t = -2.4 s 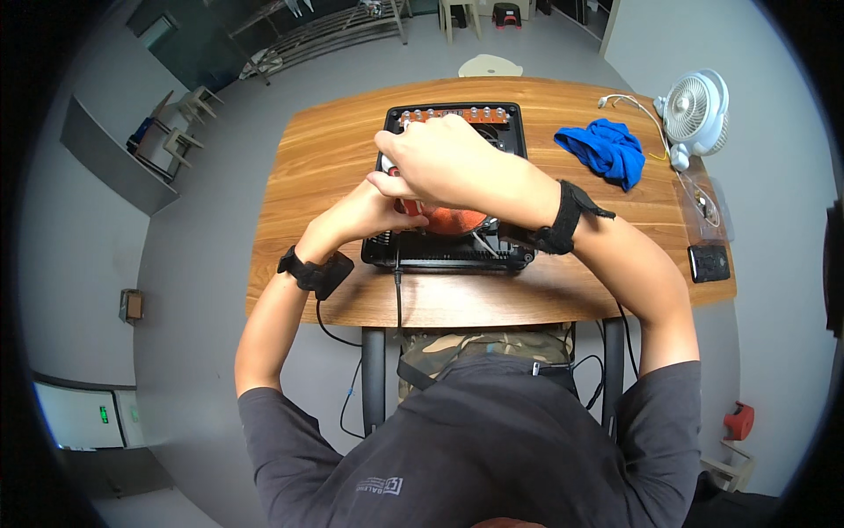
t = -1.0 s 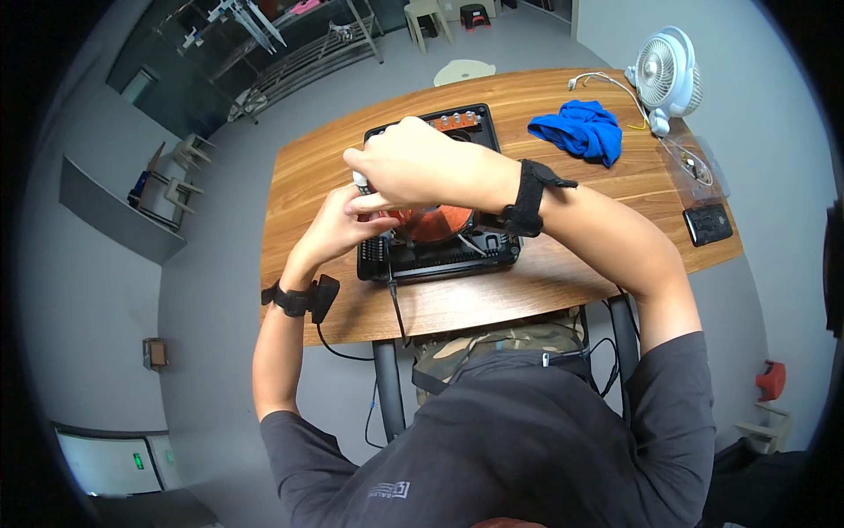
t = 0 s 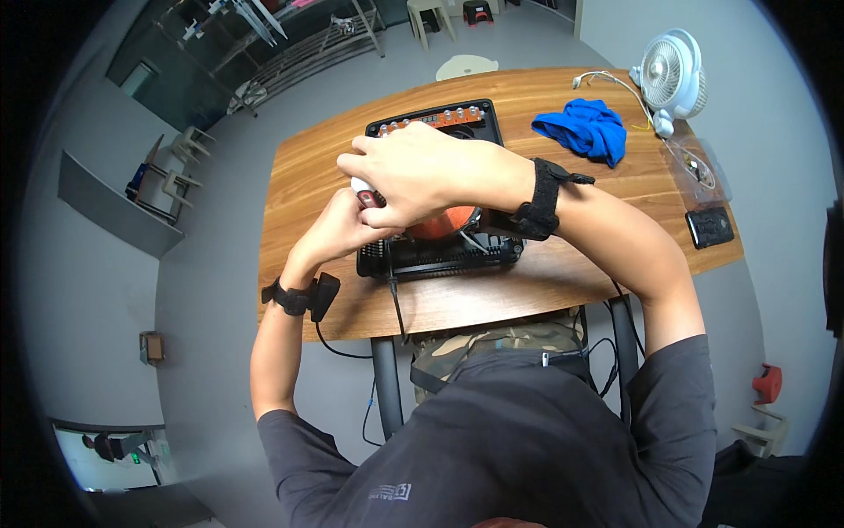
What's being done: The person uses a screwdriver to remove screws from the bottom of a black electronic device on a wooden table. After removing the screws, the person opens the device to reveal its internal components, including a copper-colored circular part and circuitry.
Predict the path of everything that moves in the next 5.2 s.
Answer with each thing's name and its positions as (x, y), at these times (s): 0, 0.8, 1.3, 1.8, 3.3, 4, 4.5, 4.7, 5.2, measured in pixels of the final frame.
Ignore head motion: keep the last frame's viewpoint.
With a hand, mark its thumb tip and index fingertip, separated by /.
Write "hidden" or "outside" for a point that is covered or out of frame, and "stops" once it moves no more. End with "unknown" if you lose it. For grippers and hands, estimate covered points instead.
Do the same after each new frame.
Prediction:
screwdriver with red, black and white handle: (372, 199) (371, 196) (369, 192) (372, 185) (371, 179) (374, 180) stops
left hand: (401, 229)/(391, 205) (404, 230)/(394, 197) (401, 219)/(390, 184) (404, 219)/(393, 199) (402, 220)/(392, 207) (404, 214)/(393, 202) stops
right hand: (372, 210)/(369, 170) (366, 205)/(369, 168) (368, 203)/(372, 165) (367, 191)/(374, 157) (369, 189)/(377, 153) (370, 188)/(374, 153) (368, 191)/(378, 155) (376, 189)/(378, 155) (370, 193)/(375, 162)

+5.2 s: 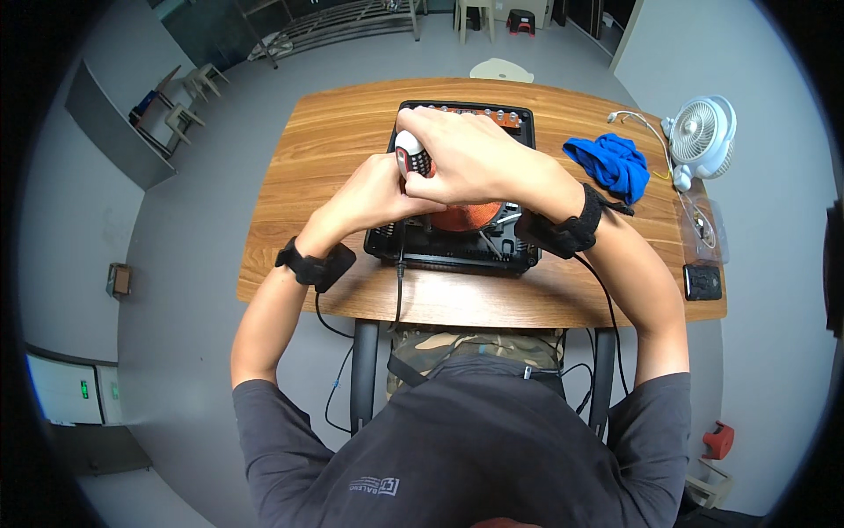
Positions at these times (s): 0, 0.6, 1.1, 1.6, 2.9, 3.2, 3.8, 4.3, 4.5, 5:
screwdriver with red, black and white handle: (414, 162) (414, 164) (431, 147) (439, 148) stops
left hand: (434, 206)/(420, 184) (428, 208)/(420, 182) (413, 221)/(416, 212) (422, 227)/(425, 222) (427, 235)/(422, 229) (428, 233)/(425, 228) (421, 228)/(416, 224) (422, 234)/(416, 229) (418, 235)/(414, 228) (415, 229)/(413, 226)
right hand: (407, 171)/(418, 140) (411, 170)/(420, 143) (421, 151)/(436, 125) (431, 153)/(447, 124) (432, 148)/(449, 117) (433, 149)/(447, 119) (433, 152)/(445, 119) (432, 153)/(448, 122) stops

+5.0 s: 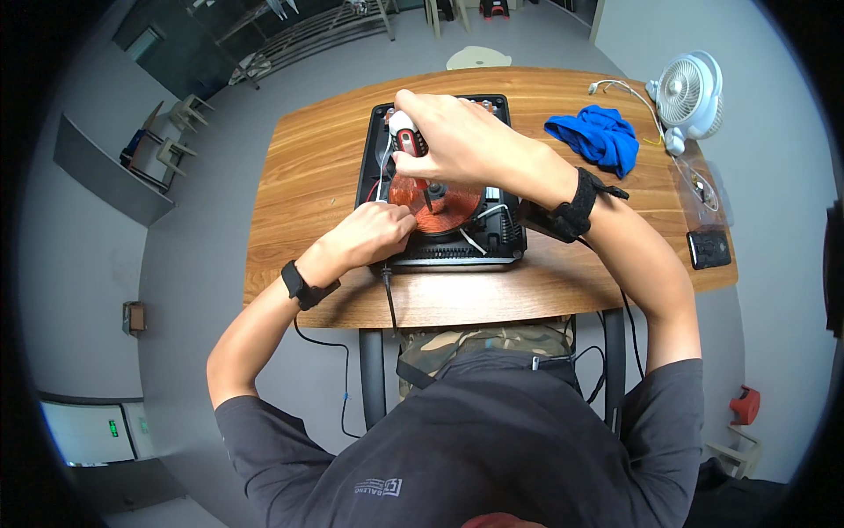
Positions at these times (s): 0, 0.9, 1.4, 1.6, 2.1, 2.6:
screwdriver with red, black and white handle: (410, 149) (387, 172) (386, 176) (386, 175) (378, 182) (375, 179)
left hand: (402, 234)/(399, 231) (396, 223)/(402, 204) (400, 224)/(405, 207) (403, 223)/(400, 208) (403, 224)/(396, 208) (407, 217)/(399, 202)
right hand: (402, 158)/(416, 123) (381, 178)/(394, 146) (375, 190)/(389, 152) (376, 188)/(390, 151) (366, 198)/(376, 152) (370, 192)/(370, 153)

